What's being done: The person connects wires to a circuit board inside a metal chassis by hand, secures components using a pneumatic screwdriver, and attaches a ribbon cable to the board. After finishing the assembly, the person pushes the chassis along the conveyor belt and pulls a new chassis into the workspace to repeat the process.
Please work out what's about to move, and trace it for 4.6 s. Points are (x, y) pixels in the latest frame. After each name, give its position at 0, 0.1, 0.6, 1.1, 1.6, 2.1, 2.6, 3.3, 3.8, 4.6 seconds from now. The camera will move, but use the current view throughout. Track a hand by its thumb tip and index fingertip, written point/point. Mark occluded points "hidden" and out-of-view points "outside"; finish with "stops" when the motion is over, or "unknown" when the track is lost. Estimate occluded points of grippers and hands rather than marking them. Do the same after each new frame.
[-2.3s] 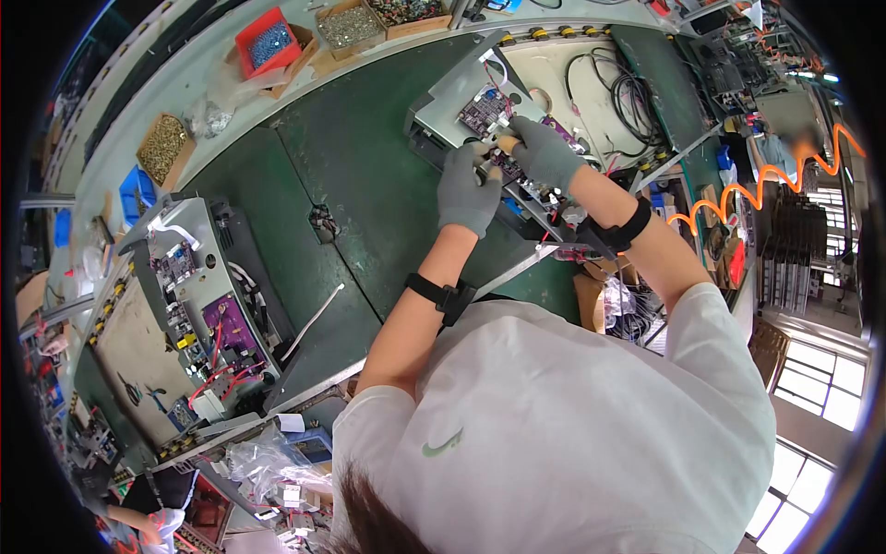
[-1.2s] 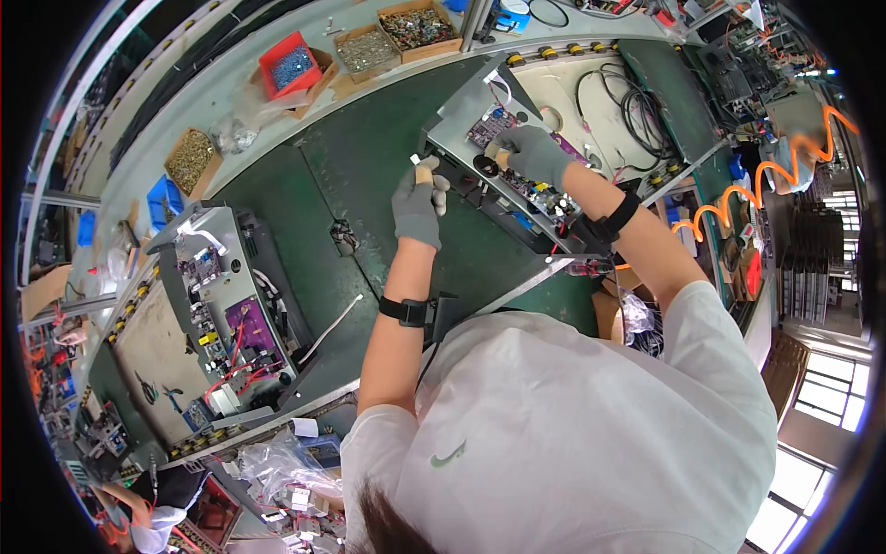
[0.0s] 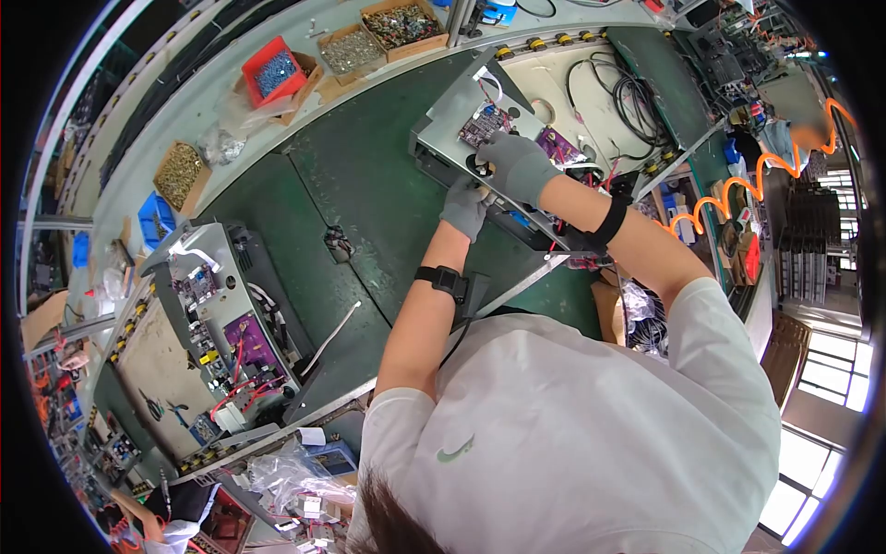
metal chassis with circuit boards: (509, 154) (509, 154) (509, 154) (520, 158) (527, 158) (515, 154) stops
thin wire with white connector: (483, 191) (482, 190) (465, 188) (487, 164) (475, 169) (470, 174) (468, 175) (474, 176) (485, 158) (483, 147)
left hand: (483, 188)/(485, 171) (481, 188)/(482, 171) (473, 186)/(456, 169) (497, 170)/(488, 157) (476, 177)/(475, 159) (469, 180)/(467, 164) (471, 187)/(463, 170) (472, 183)/(469, 168) (477, 170)/(478, 149) (478, 153)/(478, 135)
right hand: (493, 178)/(484, 160) (494, 184)/(484, 168) (490, 161)/(493, 139) (530, 98)/(532, 94) (546, 112)/(539, 111) (513, 118)/(509, 111) (515, 120)/(512, 111) (511, 115)/(502, 106) (487, 110)/(480, 104) (518, 146)/(504, 129)

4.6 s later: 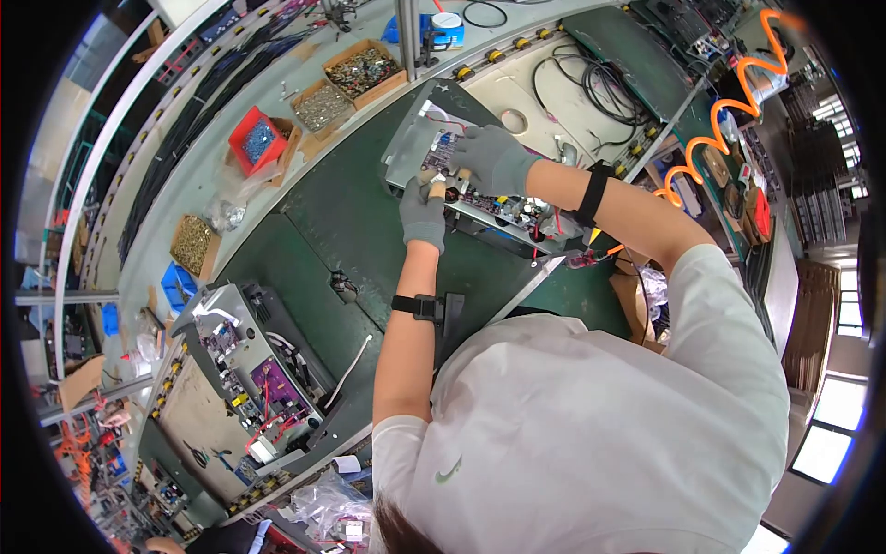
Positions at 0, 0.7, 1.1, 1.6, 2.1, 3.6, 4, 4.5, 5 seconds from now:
green conveyor pallet: (386, 240) (386, 240) (386, 240) (386, 240) (386, 240) (386, 240) (386, 240) (386, 240) (409, 234)
white ribbon cable: hidden hidden hidden (520, 176) (520, 176) (530, 176) (532, 176) (561, 163) (538, 165)
left hand: (439, 185)/(436, 168) (451, 186)/(436, 169) (444, 180)/(436, 168) (440, 177)/(436, 170) (440, 176)/(435, 171) (431, 170)/(423, 159) (440, 168)/(431, 162) (443, 167)/(435, 154) (407, 288)/(379, 279)
right hand: (471, 170)/(454, 158) (470, 176)/(455, 169) (487, 184)/(478, 174) (540, 191)/(540, 172) (542, 184)/(544, 175) (545, 188)/(546, 181) (547, 186)/(546, 179) (548, 183)/(547, 178) (578, 212)/(599, 178)

